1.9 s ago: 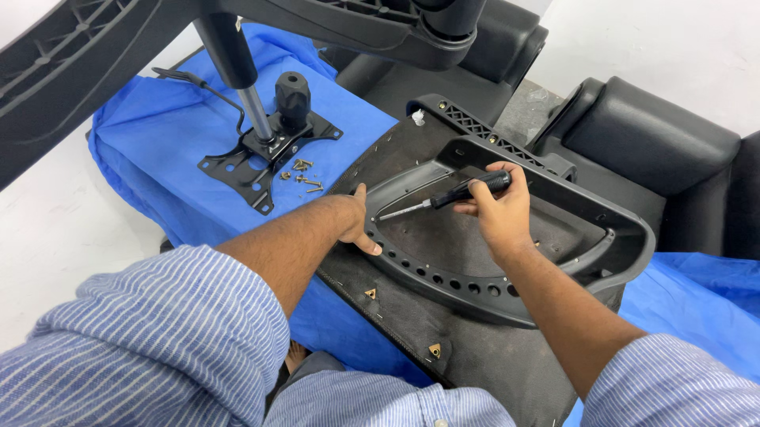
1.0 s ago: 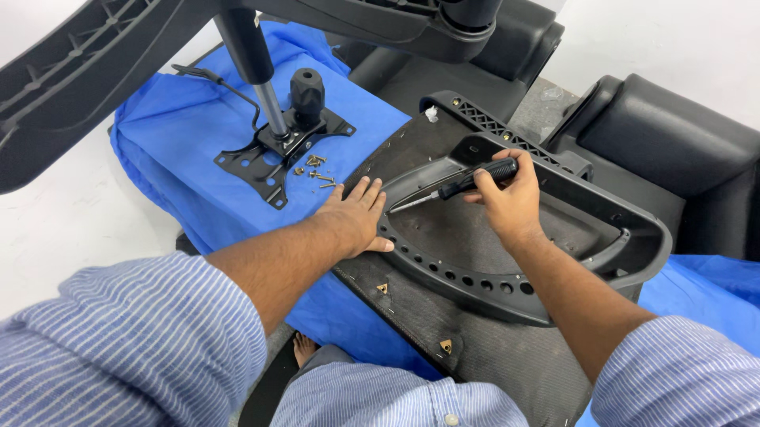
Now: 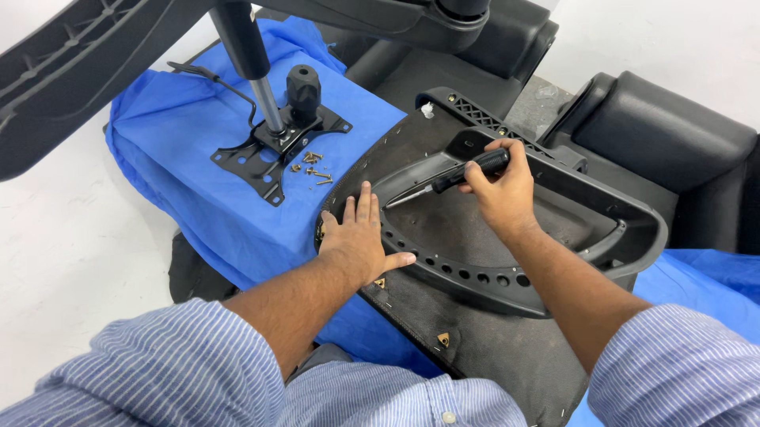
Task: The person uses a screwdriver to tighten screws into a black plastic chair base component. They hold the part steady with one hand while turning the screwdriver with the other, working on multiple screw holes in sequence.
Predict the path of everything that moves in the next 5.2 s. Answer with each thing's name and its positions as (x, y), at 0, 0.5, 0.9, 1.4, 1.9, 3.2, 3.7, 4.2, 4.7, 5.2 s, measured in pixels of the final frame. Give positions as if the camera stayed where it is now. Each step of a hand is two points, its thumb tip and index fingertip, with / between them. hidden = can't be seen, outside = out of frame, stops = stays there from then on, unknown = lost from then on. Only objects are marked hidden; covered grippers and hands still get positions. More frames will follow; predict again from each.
black-handled screwdriver: (449, 179) (440, 173) (436, 175) (432, 172) (432, 170) (426, 168) stops
left hand: (413, 260)/(371, 196) (415, 260)/(371, 204) (414, 257)/(373, 206) (415, 260)/(371, 203) (416, 259)/(372, 202) (418, 258)/(371, 194) (418, 259)/(370, 197) (417, 258)/(370, 195) (419, 264)/(370, 190) (416, 248)/(386, 178)
right hand: (470, 164)/(487, 149) (456, 158)/(478, 136) (454, 152)/(469, 132) (449, 149)/(465, 122) (451, 153)/(464, 119) (467, 116)/(448, 119) (462, 114)/(444, 118) (470, 115)/(439, 116) (464, 111)/(443, 120) (463, 116)/(443, 123)

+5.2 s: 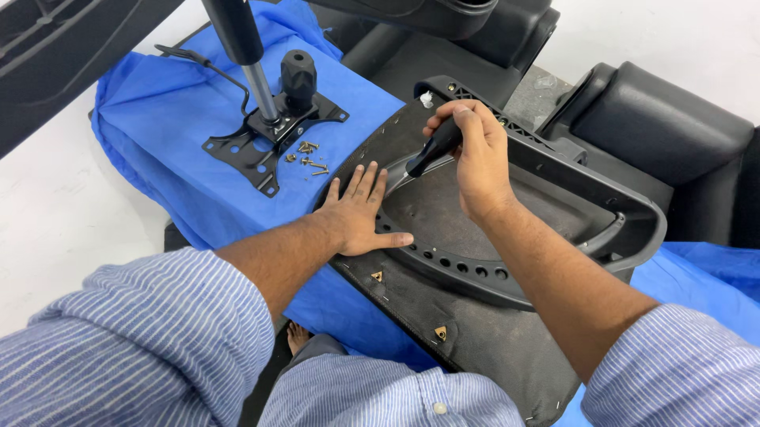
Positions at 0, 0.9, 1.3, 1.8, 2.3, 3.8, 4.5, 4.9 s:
right hand: (462, 109)/(441, 115) (471, 116)/(446, 123) (466, 117)/(454, 115) (464, 107)/(443, 111) (470, 100)/(457, 120) (464, 96)/(449, 103) (463, 98)/(442, 110) (446, 99)/(432, 120)

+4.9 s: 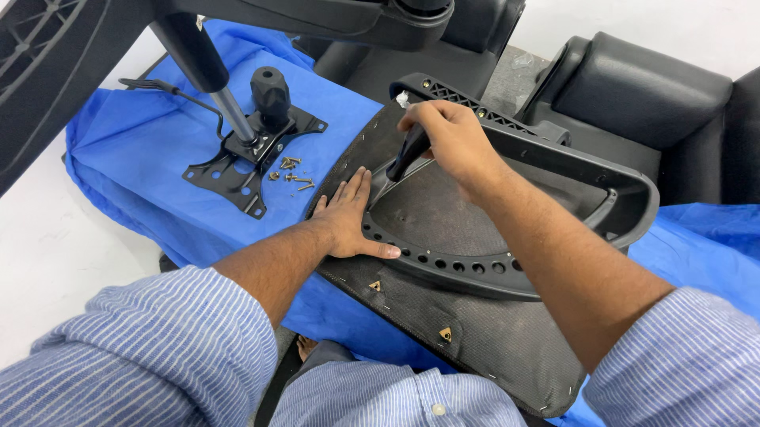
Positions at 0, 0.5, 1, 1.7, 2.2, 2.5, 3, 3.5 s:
right hand: (413, 110)/(403, 131) (414, 152)/(415, 146) (400, 145)/(399, 132) (399, 150)/(398, 128) (387, 149)/(398, 132) (396, 146)/(399, 133) (392, 128)/(398, 129) (396, 122)/(406, 109)

